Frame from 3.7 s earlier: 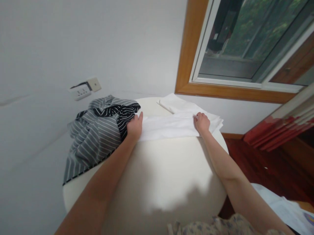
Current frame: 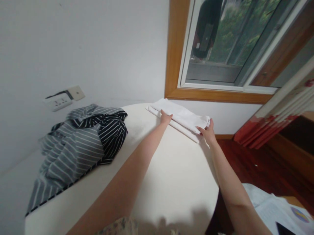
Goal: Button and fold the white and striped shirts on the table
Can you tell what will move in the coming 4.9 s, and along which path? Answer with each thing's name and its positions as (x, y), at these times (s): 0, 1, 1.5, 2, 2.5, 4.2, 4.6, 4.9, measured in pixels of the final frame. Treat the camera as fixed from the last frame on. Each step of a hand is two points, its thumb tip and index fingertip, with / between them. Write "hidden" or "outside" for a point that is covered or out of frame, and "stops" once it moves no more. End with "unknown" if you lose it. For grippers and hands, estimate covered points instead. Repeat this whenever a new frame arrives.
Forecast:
folded white shirt: (184, 116) (181, 120) (176, 122) stops
black and white striped shirt: (81, 146) (81, 146) (87, 145) (81, 146) (120, 151) (140, 183) (144, 182) (141, 184)
left hand: (172, 114)/(161, 110) (174, 129)/(174, 120) (99, 127)/(90, 115) (129, 139)/(137, 131) (159, 172)/(168, 164) (98, 144)/(95, 141) (126, 124)/(128, 120) (128, 126)/(130, 122)
right hand: (197, 126)/(211, 120) (187, 134)/(188, 126) (184, 132)/(183, 126) (160, 137)/(155, 137) (165, 148)/(158, 143) (175, 140)/(178, 139) (211, 116)/(213, 120) (173, 126)/(175, 131)

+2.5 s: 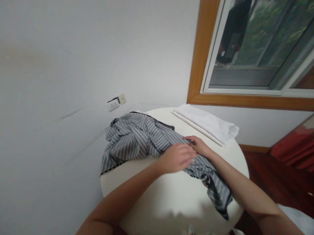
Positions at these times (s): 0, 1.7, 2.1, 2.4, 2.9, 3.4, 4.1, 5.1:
black and white striped shirt: (154, 142) (168, 172) (174, 169) (171, 171) (169, 175) (169, 170) (169, 174) (170, 173)
left hand: (189, 160)/(196, 155) (140, 134)/(137, 133) (160, 121)/(161, 118) (161, 123)/(162, 120) (178, 141)/(175, 140) (173, 126)/(172, 125) (175, 126)/(174, 123) (176, 142)/(176, 140)
right hand: (190, 145)/(183, 140) (199, 140)/(202, 139) (239, 117)/(242, 121) (201, 124)/(203, 128) (198, 158)/(192, 153) (217, 169)/(220, 173) (200, 140)/(196, 142) (200, 123)/(201, 128)

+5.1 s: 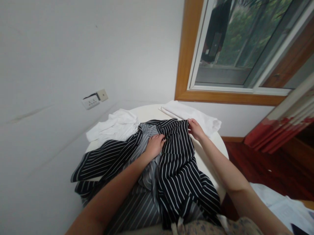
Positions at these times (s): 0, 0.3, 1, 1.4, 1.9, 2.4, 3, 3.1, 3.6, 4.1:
left hand: (165, 140)/(165, 137) (163, 140)/(164, 139) (163, 140)/(164, 140) (163, 140)/(164, 139) (163, 141)/(165, 137) (165, 148)/(166, 148) (143, 130)/(141, 133) (142, 131)/(137, 134) (143, 129)/(142, 130) (168, 140)/(172, 133)
right hand: (187, 120)/(189, 124) (189, 121)/(191, 122) (202, 139)/(199, 133) (198, 129)/(197, 129) (217, 116)/(218, 116) (187, 130)/(187, 131) (169, 137)/(169, 128) (169, 135)/(169, 127) unknown

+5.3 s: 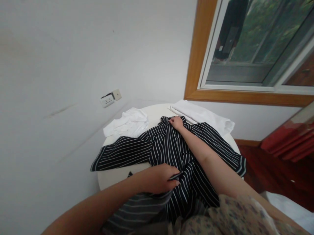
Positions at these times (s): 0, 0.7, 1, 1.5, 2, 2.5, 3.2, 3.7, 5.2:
black and white striped shirt: (172, 160) (173, 168) (172, 167) stops
left hand: (178, 185)/(179, 183) (145, 135)/(142, 134) (133, 119)/(129, 119) (165, 126)/(167, 123) (161, 130)/(161, 124) (160, 130)/(162, 124) (163, 127)/(165, 126) (165, 126)/(166, 124) (166, 130)/(167, 125)
right hand: (169, 120)/(170, 121) (169, 146)/(168, 137) (169, 148)/(167, 138) (177, 135)/(175, 131) (188, 139)/(184, 135) (190, 138)/(187, 135) (174, 128)/(171, 127) (193, 120)/(192, 119) (175, 125)/(173, 124)

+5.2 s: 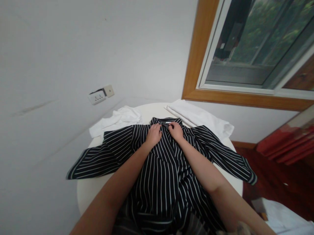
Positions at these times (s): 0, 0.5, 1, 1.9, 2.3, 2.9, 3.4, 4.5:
left hand: (161, 131)/(162, 126) (162, 125)/(164, 123) stops

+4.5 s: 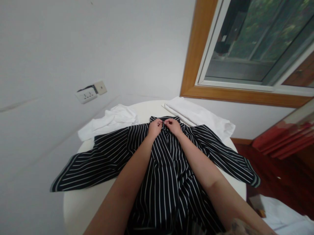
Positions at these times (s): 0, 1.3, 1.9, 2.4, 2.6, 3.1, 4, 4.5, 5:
left hand: (161, 124)/(163, 122) (161, 122)/(162, 122) (163, 124)/(163, 122) (161, 124)/(161, 123) (159, 122)/(159, 121) (159, 126)/(160, 122) (163, 137)/(164, 131) (162, 134)/(163, 133) (166, 133)/(165, 133)
right hand: (166, 123)/(164, 123) (165, 121)/(164, 123) (164, 122)/(165, 124) (165, 121)/(165, 124) (170, 119)/(167, 120) (170, 132)/(166, 130) (168, 131)/(166, 128) (170, 132)/(168, 133) (171, 131)/(168, 130)

